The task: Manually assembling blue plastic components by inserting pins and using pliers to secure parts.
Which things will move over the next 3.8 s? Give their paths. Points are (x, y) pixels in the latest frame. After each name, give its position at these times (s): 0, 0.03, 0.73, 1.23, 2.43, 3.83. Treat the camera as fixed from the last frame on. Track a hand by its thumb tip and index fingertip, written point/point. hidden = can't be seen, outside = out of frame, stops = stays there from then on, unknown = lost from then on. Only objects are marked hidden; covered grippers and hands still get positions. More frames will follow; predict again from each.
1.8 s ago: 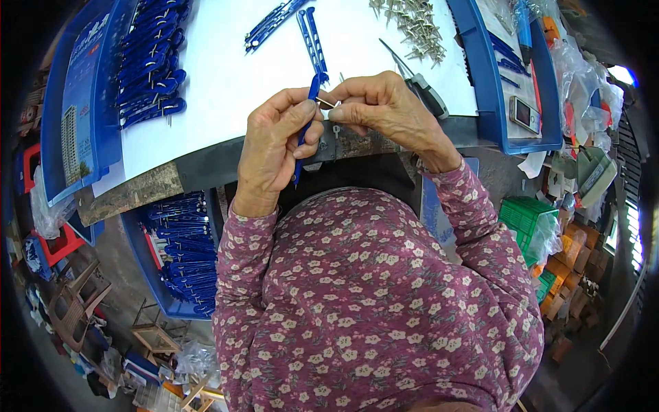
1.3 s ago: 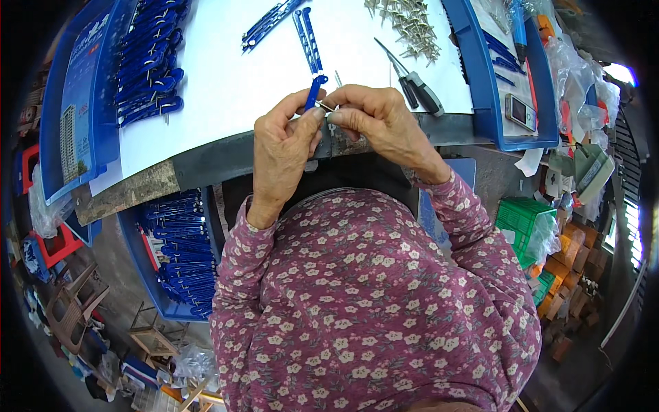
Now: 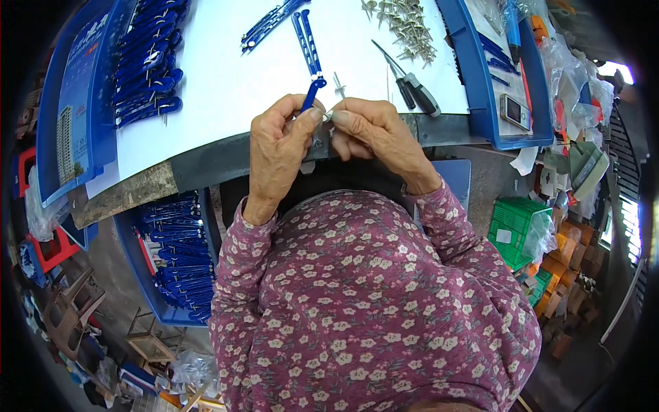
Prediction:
metal pin with thumbwheel: (328, 115) (328, 116) (330, 119) (328, 119) (328, 113) (331, 98)
left hand: (319, 112)/(321, 110) (318, 112)/(322, 111) (324, 113)/(324, 111) (318, 110)/(325, 115) (321, 108)/(327, 113) (315, 92)/(324, 101)
right hand: (337, 117)/(327, 123) (338, 118)/(327, 128) (337, 120)/(336, 122) (340, 110)/(325, 136) (333, 106)/(330, 118) (324, 111)/(329, 94)

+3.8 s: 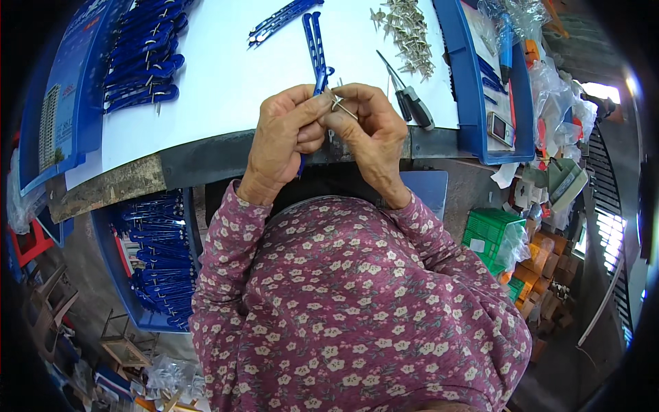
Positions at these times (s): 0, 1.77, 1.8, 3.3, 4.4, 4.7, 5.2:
blue plastic compass arm: (314, 103) hidden hidden (328, 109) (321, 106) (322, 104) (319, 101)
metal pin with thumbwheel: (338, 103) (344, 114) (344, 114) (342, 125) (340, 122) (339, 119) (335, 116)
right hand: (329, 116)/(335, 99) (341, 122)/(338, 110) (342, 121)/(338, 109) (337, 127)/(334, 127) (356, 111)/(337, 141) (337, 119)/(330, 127) (352, 109)/(332, 137)

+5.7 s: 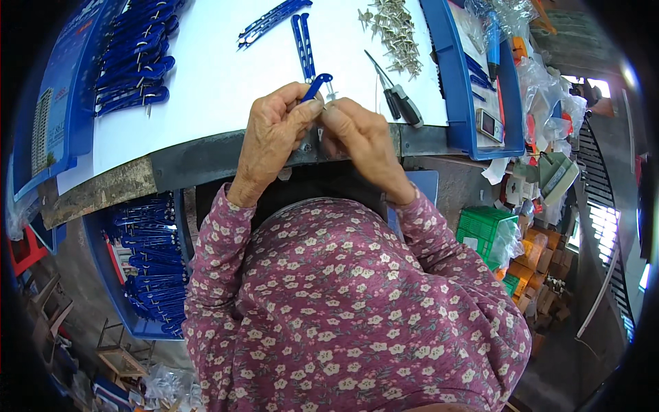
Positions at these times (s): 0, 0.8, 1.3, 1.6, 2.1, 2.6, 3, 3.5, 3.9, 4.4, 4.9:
blue plastic compass arm: (308, 97) (311, 94) (305, 95) (313, 94) (308, 94) (302, 101) (302, 104) (306, 107) (309, 111) (313, 117) (329, 104)
metal pin with thumbwheel: (323, 111) (332, 107) (325, 108) (333, 107) (331, 94) (335, 85) (336, 82) (332, 96) (336, 100) (338, 102) (344, 113)
left hand: (318, 103)/(323, 106) (323, 99)/(328, 102) (316, 100)/(321, 107) (326, 100)/(330, 104) (319, 85)/(326, 95) (308, 83)/(322, 86) (296, 82)/(324, 83) (303, 86)/(324, 87) (309, 87)/(330, 88) (318, 93)/(334, 93) (338, 113)/(344, 105)
right hand: (332, 109)/(324, 126) (324, 111)/(331, 106) (343, 99)/(322, 128) (334, 109)/(323, 124) (327, 105)/(334, 88) (335, 90)/(339, 75) (342, 83)/(340, 80) (333, 105)/(329, 96) (337, 109)/(334, 102) (339, 107)/(334, 103) (342, 123)/(343, 117)

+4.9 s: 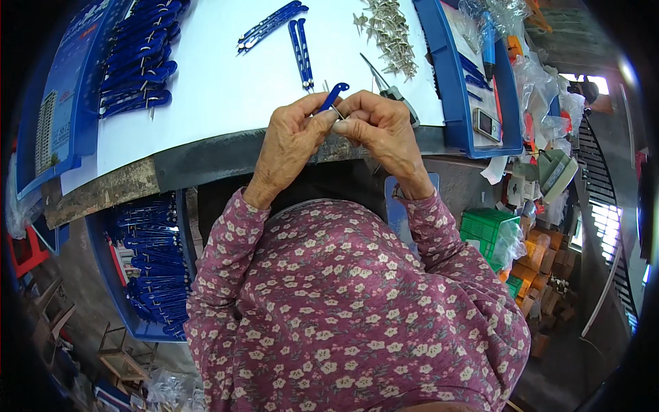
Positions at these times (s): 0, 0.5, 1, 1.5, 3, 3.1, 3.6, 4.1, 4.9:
blue plastic compass arm: (324, 105) (328, 105) (329, 103) (326, 103) (324, 100) (325, 100) (326, 100) (325, 123) (343, 83)
metal pin with thumbwheel: (340, 114) (342, 117) (346, 113) (342, 118) (342, 116) (341, 115) (338, 107) (352, 106) (357, 122)
left hand: (333, 114)/(340, 106) (333, 111)/(338, 111) (339, 108)/(336, 112) (336, 110)/(338, 117) (331, 108)/(332, 111) (332, 108)/(333, 107) (330, 108)/(337, 101) (328, 93)/(349, 94) (326, 67)/(355, 81)
right hand: (337, 124)/(338, 118) (342, 121)/(341, 111) (341, 117)/(353, 100) (355, 112)/(336, 137) (354, 102)/(336, 130) (354, 103)/(336, 129) (343, 113)/(338, 120) (358, 113)/(359, 109) (362, 131)/(370, 125)

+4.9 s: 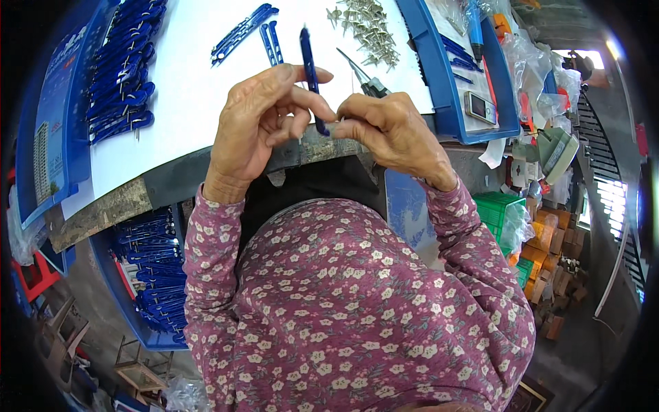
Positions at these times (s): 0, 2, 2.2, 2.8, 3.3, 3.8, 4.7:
blue plastic compass arm: (312, 82) (370, 71) (362, 88) (343, 81) (322, 91) (323, 94) (298, 108)
metal pin with thumbwheel: (334, 119) (370, 80) (394, 70) (359, 87) (337, 97) (340, 106) (315, 102)
blue plastic compass arm: (463, 78) (463, 78) (463, 78) (463, 78) (463, 78) (463, 78) (433, 68)
left hand: (288, 69)/(324, 79) (333, 39)/(340, 0) (346, 81)/(346, 45) (346, 91)/(347, 89) (327, 97)/(326, 99) (332, 100)/(329, 109) (304, 96)/(310, 90)
right hand: (340, 128)/(348, 121) (361, 115)/(364, 103) (385, 88)/(385, 81) (355, 96)/(353, 81) (339, 102)/(331, 88) (402, 87)/(389, 81) (441, 75)/(443, 67)

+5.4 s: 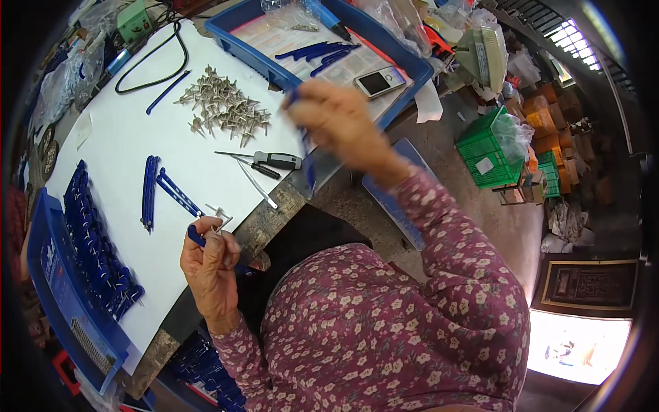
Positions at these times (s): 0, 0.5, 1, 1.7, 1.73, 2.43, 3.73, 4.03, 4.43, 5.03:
blue plastic compass arm: (213, 250) (221, 252) (223, 253) (220, 276) (220, 278) (216, 268) (214, 274) (215, 274) (216, 274) hidden
metal pin with thumbwheel: (218, 229) (219, 227) (222, 231) (217, 251) (216, 252) (211, 242) (208, 248) (208, 248) (208, 248) hidden
blue plastic compass arm: (304, 139) (251, 225) (254, 226) (250, 239) (250, 239) hidden (245, 236) (244, 238) (243, 240) (240, 244)
left hand: (211, 233)/(217, 220) (216, 232)/(223, 219) (220, 235)/(225, 219) (214, 255)/(223, 241) (213, 256)/(221, 241) (208, 247)/(215, 231) (205, 253)/(215, 237) stops
right hand: (296, 110)/(286, 112) (239, 214)/(229, 218) (240, 213)/(228, 213) (234, 227)/(223, 232) (233, 227)/(222, 231) unknown

